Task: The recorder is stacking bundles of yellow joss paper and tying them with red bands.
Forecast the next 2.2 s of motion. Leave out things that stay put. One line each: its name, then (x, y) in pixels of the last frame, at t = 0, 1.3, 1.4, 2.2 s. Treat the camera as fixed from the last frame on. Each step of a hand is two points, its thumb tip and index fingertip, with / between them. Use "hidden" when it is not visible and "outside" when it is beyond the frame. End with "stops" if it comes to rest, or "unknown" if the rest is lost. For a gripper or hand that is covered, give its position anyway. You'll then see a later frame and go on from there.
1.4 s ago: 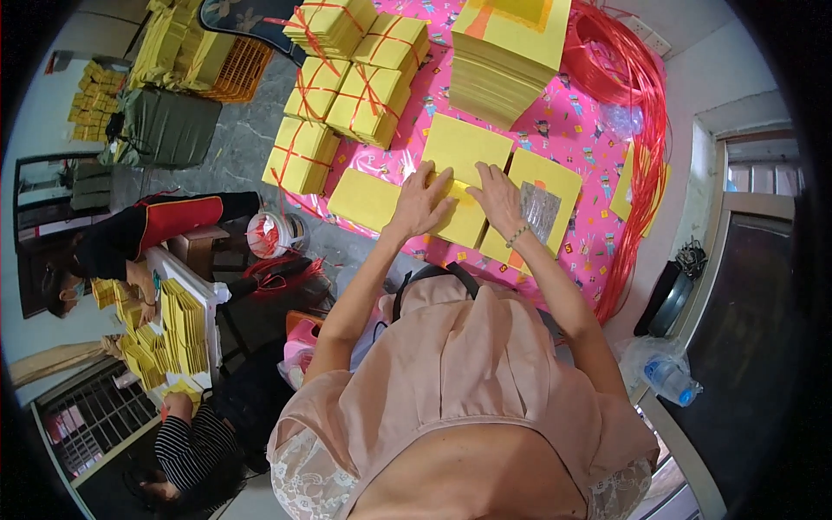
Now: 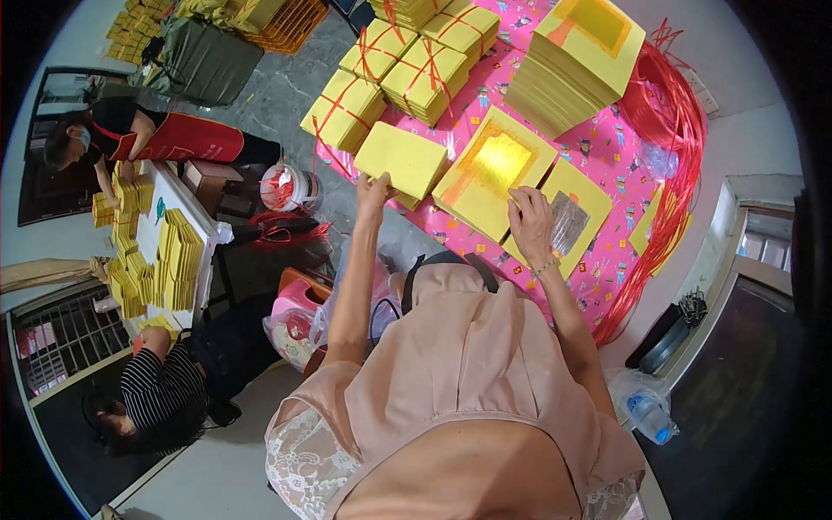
left hand: (387, 172)/(384, 169) (383, 183)/(358, 182) (382, 182)/(355, 180) (452, 205)/(443, 177)
right hand: (513, 204)/(514, 192) (490, 233)/(495, 223) (491, 232)/(494, 224) (500, 217)/(502, 220)

